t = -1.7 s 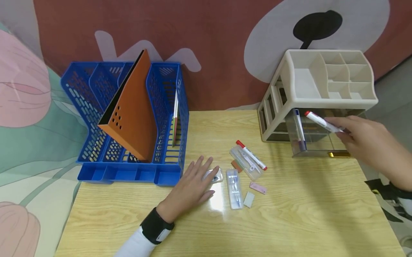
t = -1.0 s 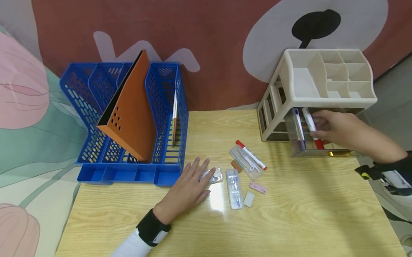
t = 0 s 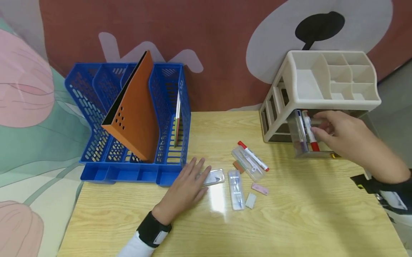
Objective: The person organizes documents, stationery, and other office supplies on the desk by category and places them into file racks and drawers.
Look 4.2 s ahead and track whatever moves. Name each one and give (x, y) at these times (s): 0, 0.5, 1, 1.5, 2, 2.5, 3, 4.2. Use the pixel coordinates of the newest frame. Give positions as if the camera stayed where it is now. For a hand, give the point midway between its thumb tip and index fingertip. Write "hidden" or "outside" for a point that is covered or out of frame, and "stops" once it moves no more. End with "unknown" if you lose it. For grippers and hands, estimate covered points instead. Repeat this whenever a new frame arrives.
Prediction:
white marker with red cap: (254, 156) (254, 156) (254, 156) (254, 156) (252, 155) (253, 155) (253, 151) (236, 154)
left hand: (210, 178) (210, 176) (212, 174) (219, 169) (221, 165) (227, 163) (226, 162) (232, 162)
right hand: (316, 124) (305, 134) (272, 153) (252, 149) (251, 146) (250, 147) (251, 142) (243, 145)

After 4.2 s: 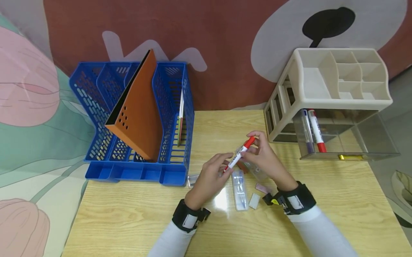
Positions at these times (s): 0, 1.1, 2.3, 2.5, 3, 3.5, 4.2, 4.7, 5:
white marker with red cap: (239, 154) (240, 173) (266, 165) (279, 164) (338, 144) (353, 125) (343, 125) (340, 124) (335, 124)
left hand: (236, 162) (233, 171) (225, 155) (223, 156) (216, 161) (217, 168) (215, 176) stops
right hand: (247, 145) (241, 174) (270, 169) (283, 168) (339, 152) (357, 131) (352, 129) (349, 126) (344, 128)

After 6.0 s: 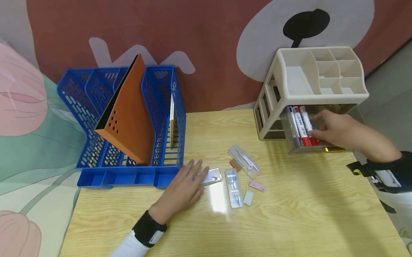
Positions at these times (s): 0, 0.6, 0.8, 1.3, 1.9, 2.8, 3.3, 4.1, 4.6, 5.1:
clear drawer with gold handle: (326, 130) (326, 130) (326, 130) (326, 130) (326, 130) hidden hidden (316, 113) (315, 109) (316, 109)
left hand: (208, 179) (208, 175) (210, 172) (218, 169) (224, 171) (223, 178) (218, 180) (211, 182) (209, 185) (207, 184)
right hand: (315, 126) (340, 125) (348, 128) (366, 138) (357, 150) unknown

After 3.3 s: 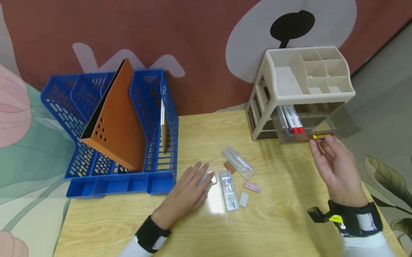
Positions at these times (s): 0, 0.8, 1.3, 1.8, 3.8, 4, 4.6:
clear drawer with gold handle: hidden (294, 124) (294, 124) (294, 124) (299, 135) (300, 137) (302, 140)
left hand: (212, 183) (205, 186) (204, 188) (202, 188) (216, 166) (215, 166) (212, 163)

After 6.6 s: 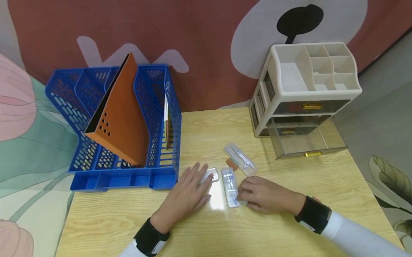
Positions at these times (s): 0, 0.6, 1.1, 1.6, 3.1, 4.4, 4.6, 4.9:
white eraser: (245, 198) hidden hidden (263, 176) (285, 134) (285, 137) stops
left hand: (212, 186) (212, 188) (211, 188) (211, 184) (230, 175) (229, 174) (228, 177) (226, 181)
right hand: (243, 202) (244, 203) (243, 197) (250, 182) (284, 136) (269, 141) (262, 151) (255, 162)

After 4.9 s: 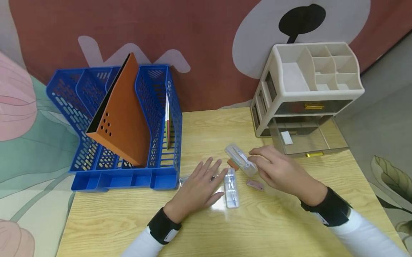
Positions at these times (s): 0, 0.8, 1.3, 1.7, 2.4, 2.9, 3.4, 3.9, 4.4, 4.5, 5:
pink eraser: (256, 185) hidden hidden hidden hidden (260, 172) (276, 161) (311, 138) (304, 133) (303, 132) (302, 130)
left hand: (228, 182) (216, 183) (212, 182) (212, 182) (209, 180) (210, 175) (218, 175) (225, 180) (229, 185) stops
right hand: (257, 162) (250, 186) (252, 187) (254, 185) (253, 187) (254, 180) (274, 159) (307, 138) (301, 136) (301, 135) (298, 131)

